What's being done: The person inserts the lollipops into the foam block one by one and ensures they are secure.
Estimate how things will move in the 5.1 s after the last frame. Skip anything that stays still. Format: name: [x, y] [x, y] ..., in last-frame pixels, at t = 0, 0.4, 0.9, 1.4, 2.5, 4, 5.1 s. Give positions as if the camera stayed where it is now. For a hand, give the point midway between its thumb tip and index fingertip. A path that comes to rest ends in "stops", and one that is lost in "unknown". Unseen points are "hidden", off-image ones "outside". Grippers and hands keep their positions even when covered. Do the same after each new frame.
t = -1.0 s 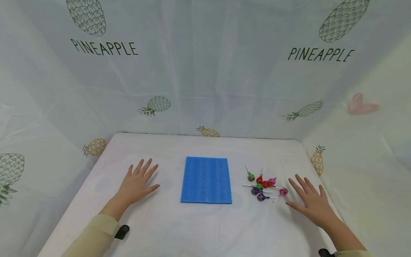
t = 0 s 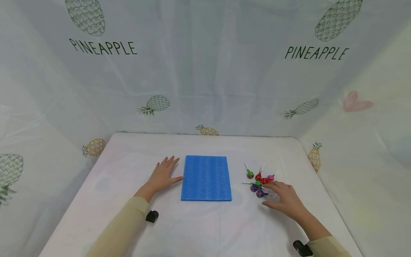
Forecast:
dark blue wrapped lollipop: [261, 193] [261, 193] [260, 194] [259, 191] [224, 169] [191, 151] [190, 152]
right hand: [266, 198] [262, 198] [260, 198] [259, 195] [225, 169] [192, 151] [191, 152]

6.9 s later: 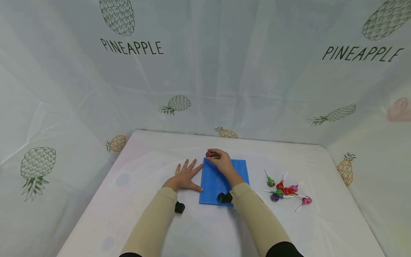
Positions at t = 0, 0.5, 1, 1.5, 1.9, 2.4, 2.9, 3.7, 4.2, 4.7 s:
purple wrapped lollipop: [275, 197] [275, 197] [275, 197] [275, 197] [275, 197] [275, 197] [275, 197] [271, 193] [258, 185] [247, 172]
right hand: [208, 155] [219, 158] [235, 166] [256, 179] [270, 192] [276, 200] [276, 201] [270, 197] [259, 188] [247, 174]

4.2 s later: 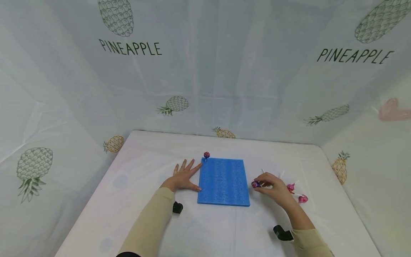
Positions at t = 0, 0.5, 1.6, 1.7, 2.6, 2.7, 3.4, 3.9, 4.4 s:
purple wrapped lollipop: [256, 184] [244, 172] [219, 156] stops
right hand: [257, 187] [245, 174] [219, 156] stops

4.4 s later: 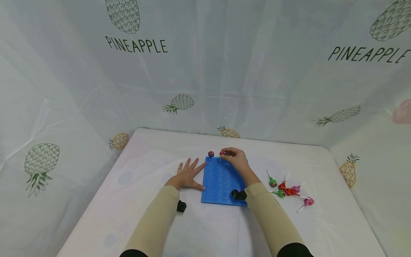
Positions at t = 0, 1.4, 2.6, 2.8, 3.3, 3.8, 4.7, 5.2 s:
right hand: [222, 154] [221, 155] [220, 155] [221, 155] [223, 155] [240, 164] [273, 190] [281, 199]

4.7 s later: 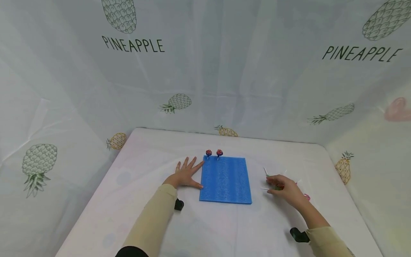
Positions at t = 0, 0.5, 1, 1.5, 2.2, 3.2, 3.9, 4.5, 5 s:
green wrapped lollipop: [276, 189] [278, 190] [278, 191] [277, 192] [273, 189] [243, 171] [233, 155] [229, 152] [229, 151]
right hand: [270, 188] [277, 196] [280, 196] [278, 196] [274, 194] [241, 175] [233, 157] [229, 151] [229, 152]

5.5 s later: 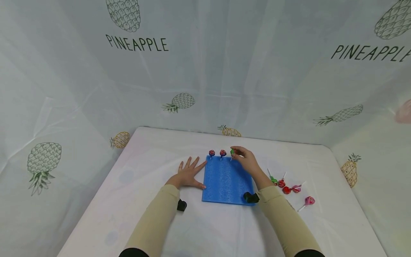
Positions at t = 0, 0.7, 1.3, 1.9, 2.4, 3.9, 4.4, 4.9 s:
right hand: [233, 152] [234, 153] [233, 153] [233, 155] [233, 156] [233, 154] [238, 156] [254, 168]

